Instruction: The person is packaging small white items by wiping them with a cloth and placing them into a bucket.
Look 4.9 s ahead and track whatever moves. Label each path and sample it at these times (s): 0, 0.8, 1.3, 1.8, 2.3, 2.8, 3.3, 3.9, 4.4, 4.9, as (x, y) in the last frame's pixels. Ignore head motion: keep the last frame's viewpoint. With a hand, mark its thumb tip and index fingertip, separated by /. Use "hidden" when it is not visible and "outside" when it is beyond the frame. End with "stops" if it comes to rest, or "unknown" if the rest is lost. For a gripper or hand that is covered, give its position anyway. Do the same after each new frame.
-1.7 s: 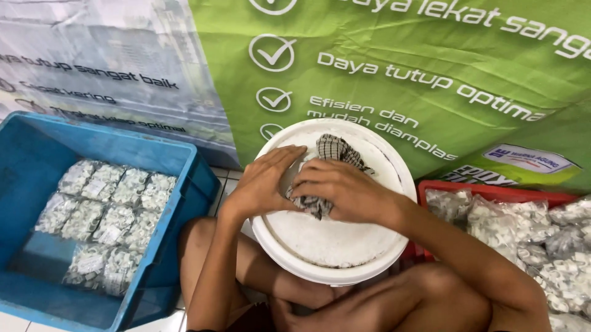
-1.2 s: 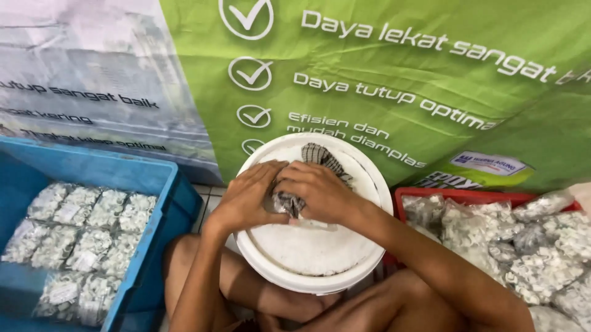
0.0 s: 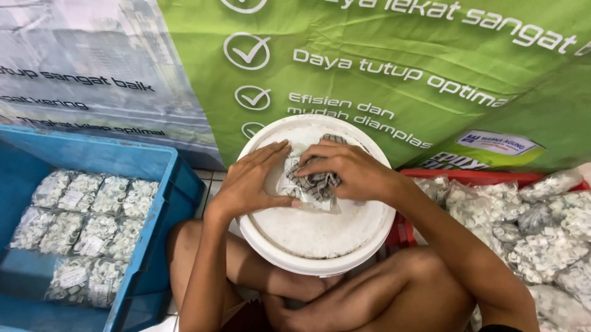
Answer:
grey checked cloth: (319, 175) (334, 171) (346, 160) (354, 171) (340, 190) (346, 182) (343, 169) (321, 196) (320, 185) (326, 166)
right hand: (331, 183)/(300, 175) (341, 178)/(315, 171) (354, 165)/(330, 152) (352, 169)/(324, 152) (346, 192)/(311, 181) (334, 186)/(315, 170) (342, 169)/(323, 153) (312, 204)/(296, 185) (316, 189)/(304, 169) (320, 168)/(311, 154)

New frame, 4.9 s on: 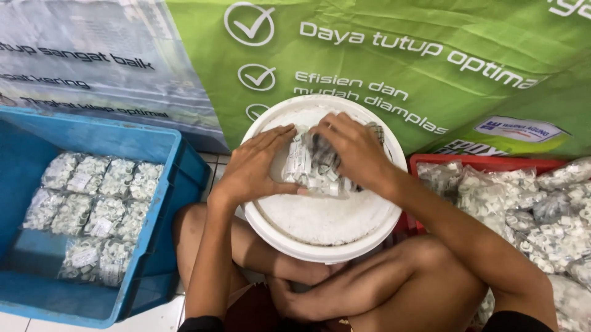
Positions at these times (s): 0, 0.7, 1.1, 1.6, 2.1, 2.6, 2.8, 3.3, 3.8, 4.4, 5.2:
grey checked cloth: (332, 150) (320, 157) (318, 158) (325, 159) (311, 189) (334, 182) (335, 182) (347, 191) (328, 188) (336, 182) (348, 167)
right hand: (326, 152)/(316, 138) (302, 167)/(302, 158) (309, 164)/(302, 154) (333, 170)/(313, 153) (313, 177)/(292, 182) (331, 189)/(314, 169) (333, 196)/(315, 175) (356, 194)/(323, 187) (326, 195)/(304, 185) (340, 187)/(312, 165) (332, 179)/(328, 158)

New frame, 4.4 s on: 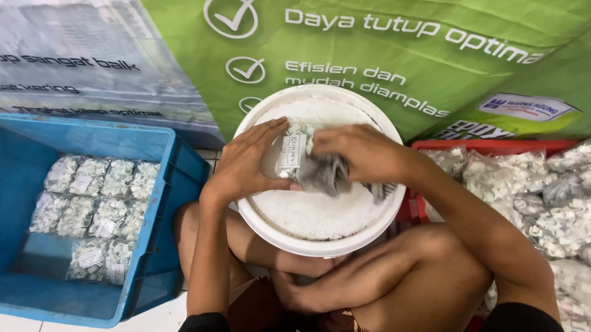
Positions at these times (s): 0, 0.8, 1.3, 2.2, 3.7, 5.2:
grey checked cloth: (332, 174) (344, 159) (348, 149) (357, 154) (354, 153) (311, 181)
right hand: (337, 179)/(308, 159) (327, 172)/(323, 150) (322, 143)/(332, 134) (327, 132)/(325, 132) (332, 145)/(324, 132) (298, 189)/(282, 175)

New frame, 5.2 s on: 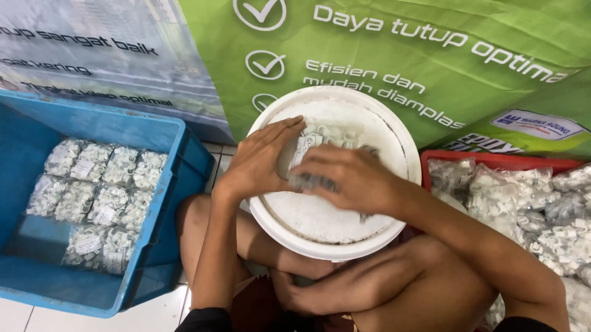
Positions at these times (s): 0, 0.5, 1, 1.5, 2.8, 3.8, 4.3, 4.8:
grey checked cloth: (325, 183) (322, 181) (329, 179) (349, 164) (348, 145) (356, 163) (368, 152) (364, 159)
left hand: (306, 195)/(305, 125) (307, 196)/(304, 123) (306, 194)/(303, 123) (308, 195)/(304, 124) (307, 196)/(293, 103) (306, 193)/(306, 120) stops
right hand: (311, 189)/(296, 174) (310, 188)/(299, 171) (324, 183)/(309, 163) (334, 165)/(327, 146) (331, 144)/(325, 126) (337, 162)/(325, 149) (349, 155)/(341, 140) (349, 163)/(337, 152)

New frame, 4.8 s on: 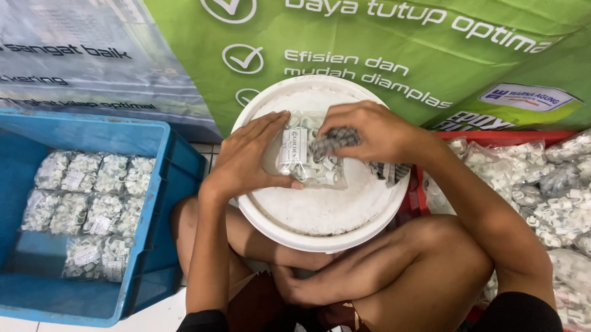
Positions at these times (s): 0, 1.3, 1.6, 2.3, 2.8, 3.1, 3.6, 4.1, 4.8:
grey checked cloth: (351, 148) (353, 167) (363, 133) (347, 128) (311, 136) (316, 173) (344, 152) (345, 166) (359, 149)
left hand: (295, 189)/(288, 114) (296, 188)/(288, 114) (295, 188)/(288, 114) (299, 189)/(287, 115) (298, 189)/(266, 92) (295, 194)/(275, 102) (296, 192)/(285, 115) stops
right hand: (336, 153)/(323, 143) (340, 173)/(320, 164) (337, 131)/(330, 120) (315, 145)/(310, 131) (287, 143)/(284, 130) (302, 181)/(293, 158) (314, 152)/(306, 139) (340, 179)/(316, 166) (332, 160)/(322, 145)

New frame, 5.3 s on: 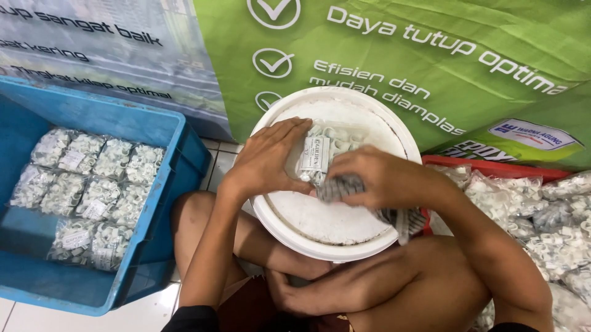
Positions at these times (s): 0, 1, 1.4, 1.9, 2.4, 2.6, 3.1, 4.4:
grey checked cloth: (360, 196) (346, 185) (367, 174) (369, 177) (377, 174) (380, 164) (381, 162) (352, 182)
right hand: (347, 204)/(325, 180) (329, 187)/(311, 169) (340, 166)/(327, 149) (349, 172)/(340, 154) (344, 173)/(340, 159) (356, 146)/(354, 137) (355, 145)/(355, 137) (330, 169)/(316, 152)

